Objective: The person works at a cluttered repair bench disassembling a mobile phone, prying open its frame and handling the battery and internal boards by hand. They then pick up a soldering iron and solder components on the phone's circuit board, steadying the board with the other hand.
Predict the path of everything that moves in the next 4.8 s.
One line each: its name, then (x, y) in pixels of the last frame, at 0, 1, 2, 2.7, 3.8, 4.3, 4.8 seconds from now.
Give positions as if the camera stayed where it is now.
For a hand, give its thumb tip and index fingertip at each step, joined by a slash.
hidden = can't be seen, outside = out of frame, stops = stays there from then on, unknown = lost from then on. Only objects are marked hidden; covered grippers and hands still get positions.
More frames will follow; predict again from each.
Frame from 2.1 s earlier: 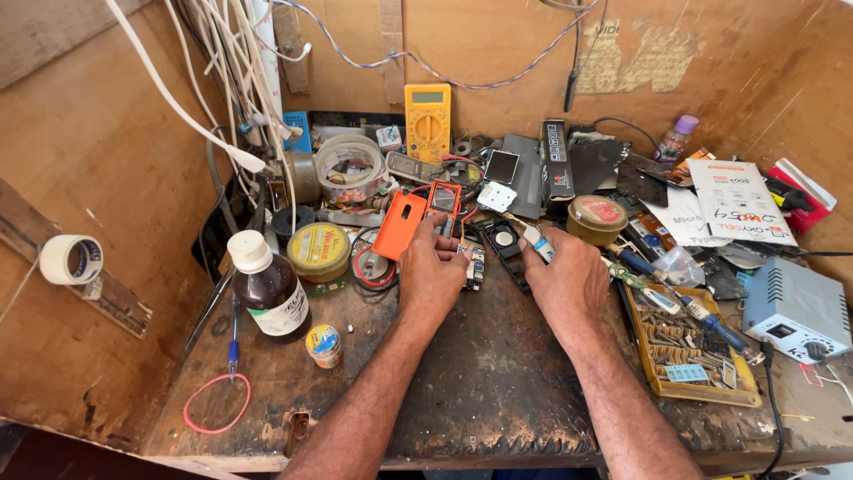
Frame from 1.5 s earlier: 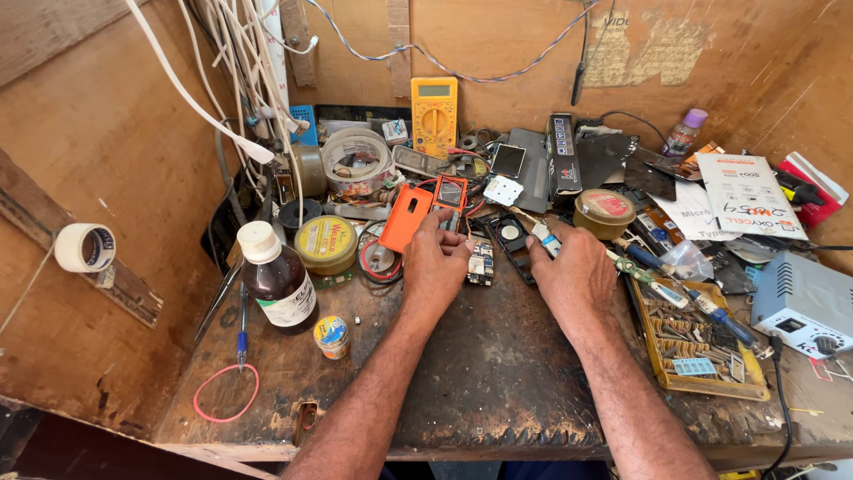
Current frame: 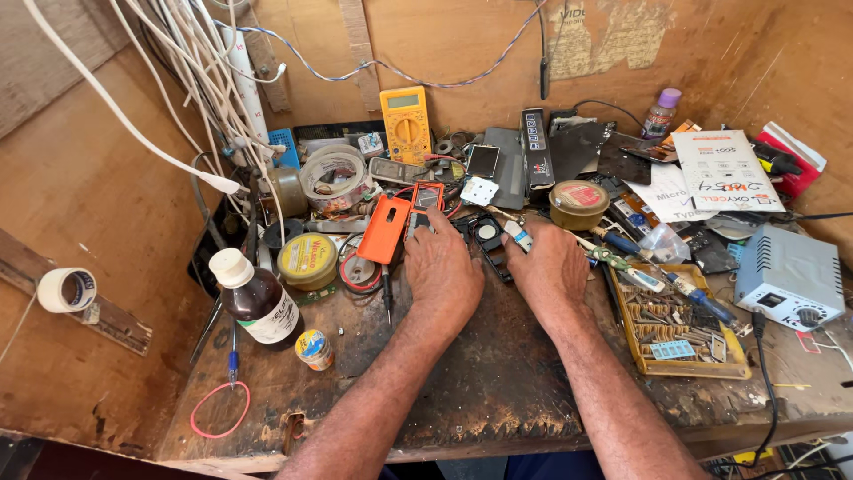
blade tool with white and blue handle: (517, 235) (516, 237) (514, 238) (510, 240) (521, 236) (522, 231) (493, 248)
left hand: (478, 264)/(428, 212) (460, 248)/(429, 208) (457, 273)/(432, 222) (463, 295)/(428, 260) (463, 294)/(430, 242) (453, 290)/(421, 236) (446, 286)/(414, 234)
right hand: (504, 238)/(518, 236) (501, 241)/(518, 232) (490, 238)/(512, 238) (496, 246)/(509, 243) (484, 267)/(522, 231) (492, 256)/(523, 221) (481, 250)/(479, 229)

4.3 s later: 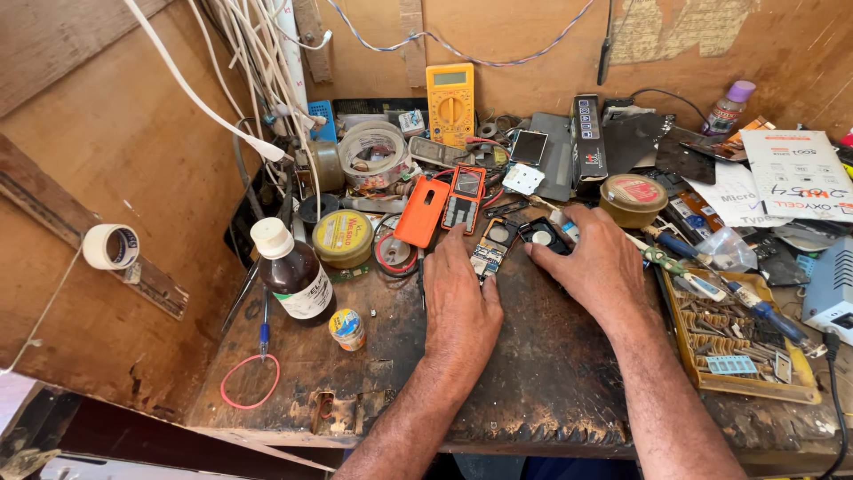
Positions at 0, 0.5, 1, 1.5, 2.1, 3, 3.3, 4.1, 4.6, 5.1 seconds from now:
blade tool with white and blue handle: (565, 225) (534, 241) (521, 250) (518, 247) (519, 248) (521, 249) (522, 250) (522, 249) (542, 232) (551, 230)
left hand: (488, 281)/(461, 223) (481, 276)/(453, 220) (474, 275)/(456, 224) (477, 256)/(476, 210) (466, 238)/(450, 202) (461, 264)/(444, 220) (465, 269)/(451, 221) (461, 283)/(457, 220) (456, 278)/(445, 224) (488, 287)/(455, 227)
right hand: (531, 250)/(566, 216) (521, 242)/(521, 220) (512, 252)/(504, 225) (509, 250)/(501, 224) (504, 250)/(501, 233) (506, 251)/(500, 235) (506, 252)/(500, 236) (507, 250)/(501, 238) (525, 227)/(524, 211) (533, 218)/(531, 206)

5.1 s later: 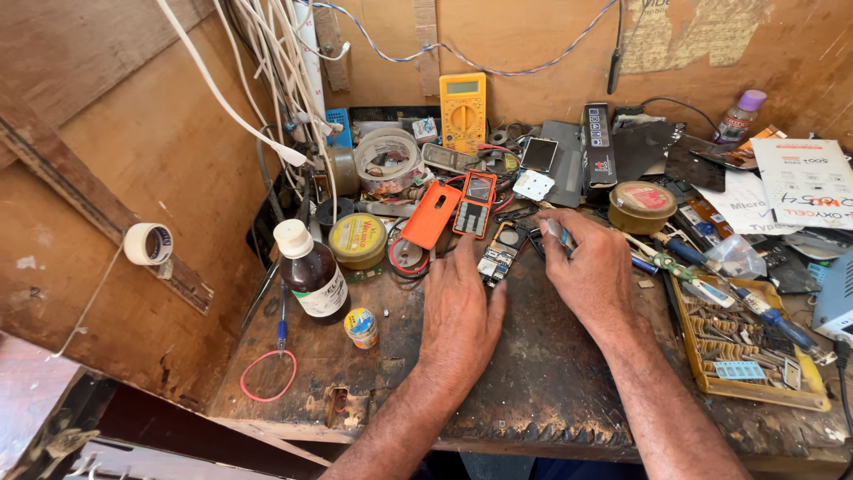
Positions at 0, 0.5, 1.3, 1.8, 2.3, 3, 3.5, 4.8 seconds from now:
blade tool with white and blue handle: (561, 236) (571, 216) (580, 231) (585, 239) (600, 243) (586, 247) (585, 247) (690, 274)
left hand: (499, 291)/(467, 232) (495, 291)/(467, 231) (510, 290)/(471, 229) (505, 293)/(471, 232) (504, 291)/(473, 232) (502, 291)/(470, 233) (512, 283)/(482, 234) (510, 289)/(488, 235)
right hand: (544, 224)/(542, 212) (592, 197)/(566, 216) (580, 210)/(590, 229) (574, 211)/(588, 218) (585, 221)/(601, 224) (581, 234)/(591, 233) (587, 230)/(597, 225) (607, 237)/(631, 224)

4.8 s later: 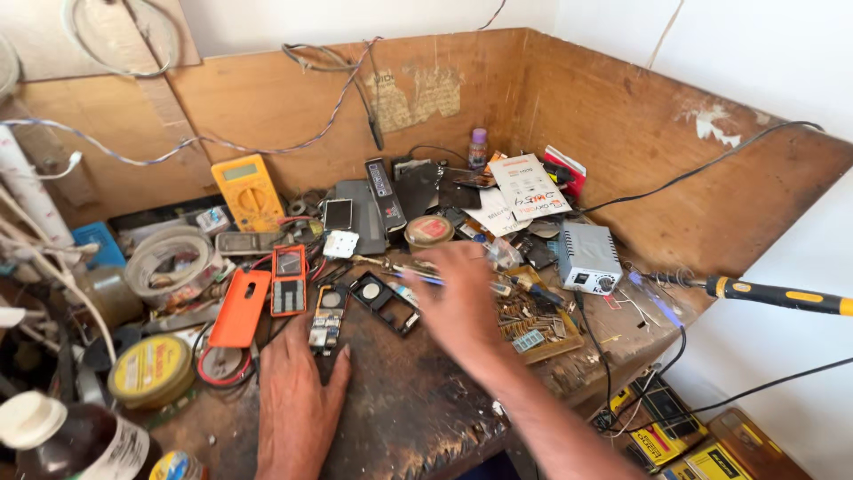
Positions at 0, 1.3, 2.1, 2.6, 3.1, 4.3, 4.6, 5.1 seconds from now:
purple soldering iron: (656, 300) hidden (656, 291) hidden hidden hidden (649, 281) (636, 248)
left hand: (343, 353)/(303, 311) (332, 321)/(306, 309) (328, 324)/(303, 310) (327, 330)/(303, 311) (326, 328)/(304, 310) (324, 336)/(302, 312) (324, 335)/(304, 311) (319, 327)/(301, 304)
right hand: (406, 275)/(420, 258) (637, 288)/(632, 278) (656, 269)/(670, 262) (605, 294)/(628, 284) (635, 279)/(633, 274) (606, 285)/(638, 291) (661, 305)/(670, 300) (633, 255)/(641, 232)

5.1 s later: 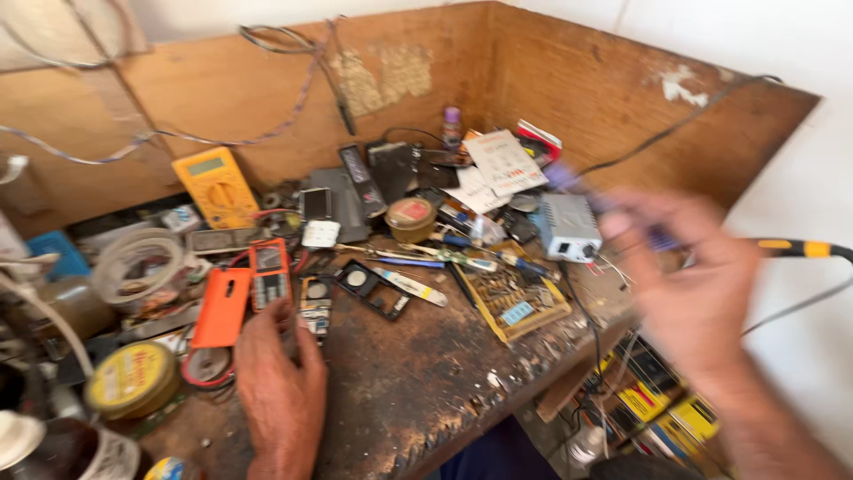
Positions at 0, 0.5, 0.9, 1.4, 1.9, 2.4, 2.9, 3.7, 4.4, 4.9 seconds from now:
purple soldering iron: (613, 209) (397, 289) (412, 275) (406, 278) (398, 290) (406, 302) (410, 308) (405, 316) stops
left hand: (302, 321)/(280, 300) (390, 283)/(405, 295) (395, 268)/(409, 274) (335, 344)/(286, 311) (316, 337)/(275, 304) (303, 341)/(282, 302) (308, 334)/(287, 301) (308, 334)/(288, 306) stops
right hand: (609, 221)/(615, 198) (418, 306)/(413, 290) (416, 298)/(409, 266) (388, 276)/(389, 279) (372, 295)/(365, 283) (368, 314)/(363, 304) (370, 322)/(370, 310) (368, 328)/(364, 315) stops

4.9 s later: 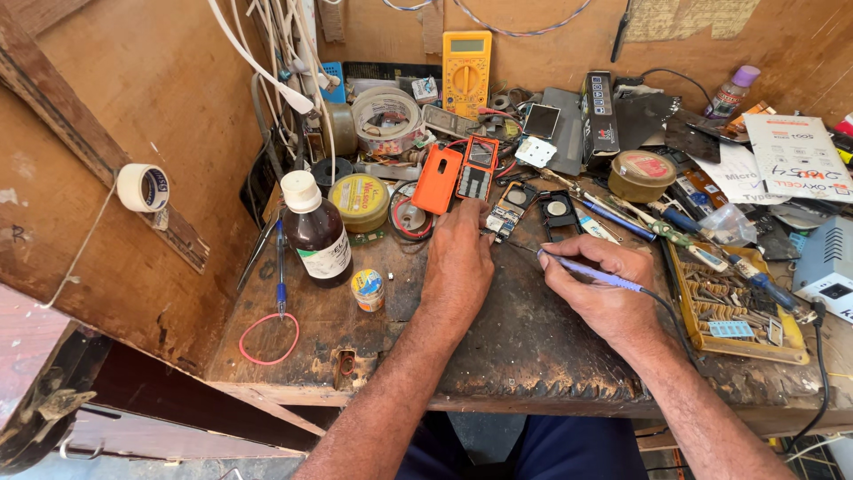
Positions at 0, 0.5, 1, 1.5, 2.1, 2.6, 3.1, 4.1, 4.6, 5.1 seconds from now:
purple soldering iron: (588, 271) (589, 270) (590, 272) (590, 270) (586, 269) (584, 271) (583, 271) (616, 261) (623, 259) (631, 257)
right hand: (545, 264)/(547, 250) (546, 262)/(548, 250) (545, 261)/(547, 248) (544, 263)/(546, 248) (543, 262)/(544, 245) (541, 263)/(542, 247) (540, 263)/(543, 246) (572, 239)/(575, 231) (580, 234)/(584, 225) (595, 227)/(599, 218)

